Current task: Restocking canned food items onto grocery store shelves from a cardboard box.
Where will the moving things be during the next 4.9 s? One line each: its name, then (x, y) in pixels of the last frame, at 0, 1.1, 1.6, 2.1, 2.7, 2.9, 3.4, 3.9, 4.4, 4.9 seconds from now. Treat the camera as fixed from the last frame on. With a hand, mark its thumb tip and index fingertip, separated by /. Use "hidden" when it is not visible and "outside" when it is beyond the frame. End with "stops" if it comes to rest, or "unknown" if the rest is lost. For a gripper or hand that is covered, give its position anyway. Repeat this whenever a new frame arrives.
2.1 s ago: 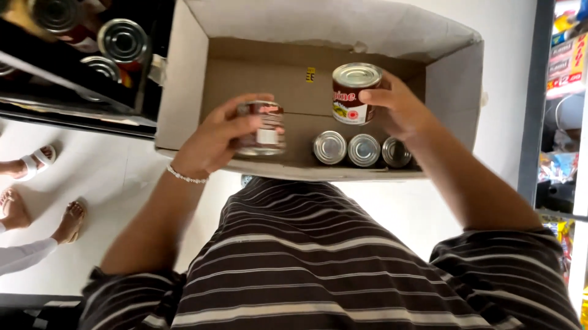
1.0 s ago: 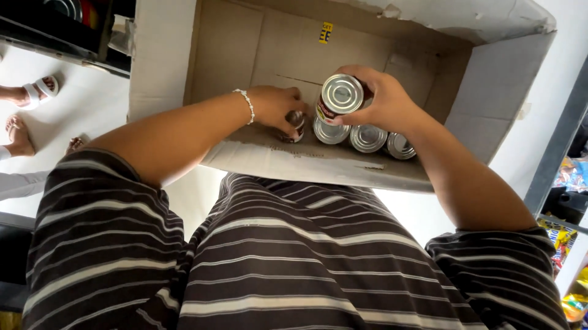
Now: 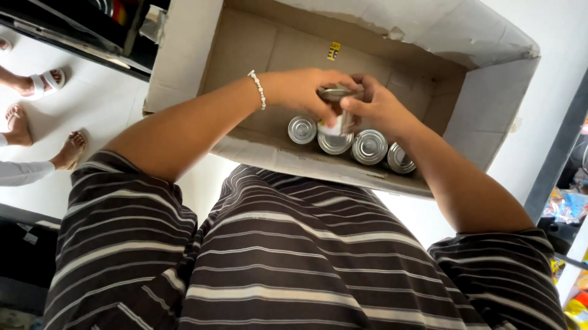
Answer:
small maroon-label can: (337, 108) (274, 125) stops
yellow and red can: (96, 6) (96, 6) (96, 6) (96, 6) (90, 3) outside outside (49, 107) (260, 89) (249, 115)
yellow and red can: outside outside outside outside outside outside outside (227, 58) (341, 82) (342, 91)
left hand: (328, 126)/(354, 91) (290, 120)/(288, 101) (238, 137)/(247, 115) (59, 48)/(13, 3) (76, 42)/outside (81, 37)/outside outside outside (267, 112)/(277, 62) (244, 118)/(262, 105)
right hand: (344, 101)/(345, 83) (336, 135)/(334, 120) (339, 138)/(334, 124) (319, 150)/(317, 134) outside (130, 2)/outside outside (215, 19)/(184, 35) (347, 74)/(338, 57) (350, 79)/(344, 57)

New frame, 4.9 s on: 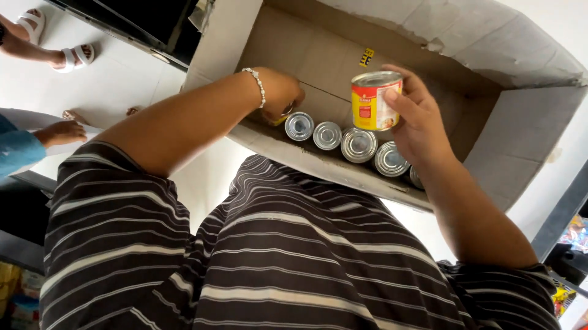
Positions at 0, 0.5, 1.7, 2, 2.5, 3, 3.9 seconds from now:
yellow and red can: (377, 101) (349, 121) (263, 109) (249, 107) (246, 109) hidden hidden
left hand: (272, 117)/(291, 105) (327, 134)/(365, 91) (253, 105)/(263, 86) (250, 115)/(277, 98) (266, 112)/(264, 105) (265, 117)/(263, 110) (277, 112)/(272, 105)
right hand: (391, 93)/(386, 69) (357, 109)/(354, 90) (349, 121)/(337, 111) (347, 123)/(337, 115) (343, 125)/(334, 120) (342, 122)/(336, 117) (336, 133)/(333, 125)

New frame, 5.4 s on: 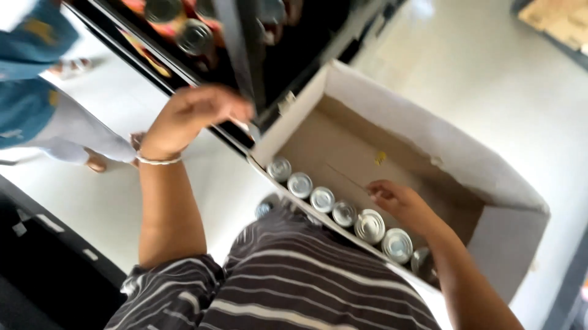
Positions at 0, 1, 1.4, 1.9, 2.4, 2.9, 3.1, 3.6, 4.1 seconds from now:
small maroon-label can: (196, 40) hidden hidden (188, 38) (294, 161) (463, 222) (444, 213) (433, 230) (431, 232)
small maroon-label can: hidden (235, 28) (244, 36) (300, 24) (420, 185) (462, 234) (453, 229) (431, 233) (436, 236)
left hand: (230, 119)/(244, 115) (211, 66)/(202, 34) (216, 70)/(205, 44) (203, 56)/(204, 36) (264, 184)/(292, 155) (441, 236)/(461, 217) (427, 224)/(442, 207) (413, 240)/(435, 221) (414, 243)/(431, 219)
right hand: (371, 200)/(367, 191) (223, 45)/outside (241, 59)/outside (267, 38)/(286, 1) (408, 192)/(430, 165) (468, 250)/(466, 221) (457, 241)/(457, 223) (446, 243)/(440, 226) (454, 248)/(441, 229)

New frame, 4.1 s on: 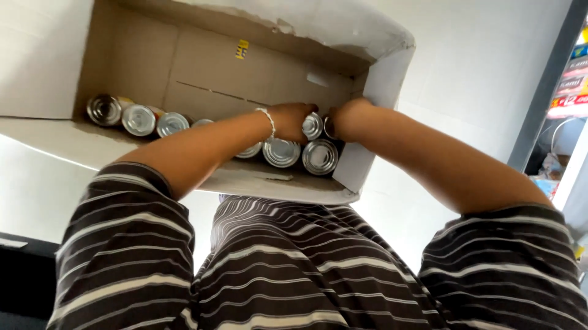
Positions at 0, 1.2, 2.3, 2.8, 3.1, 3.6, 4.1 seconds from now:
small maroon-label can: hidden hidden outside (220, 102) (254, 111) (212, 121) hidden
small maroon-label can: hidden hidden outside (275, 105) (276, 116) (241, 136) hidden
left hand: (301, 144)/(317, 109) outside outside (217, 125)/(231, 90) (250, 124)/(261, 99) (176, 152)/(181, 121) outside
right hand: (345, 134)/(332, 116) outside (56, 11)/outside (277, 126)/(274, 88) (281, 137)/(276, 112) (232, 164)/(226, 127) outside

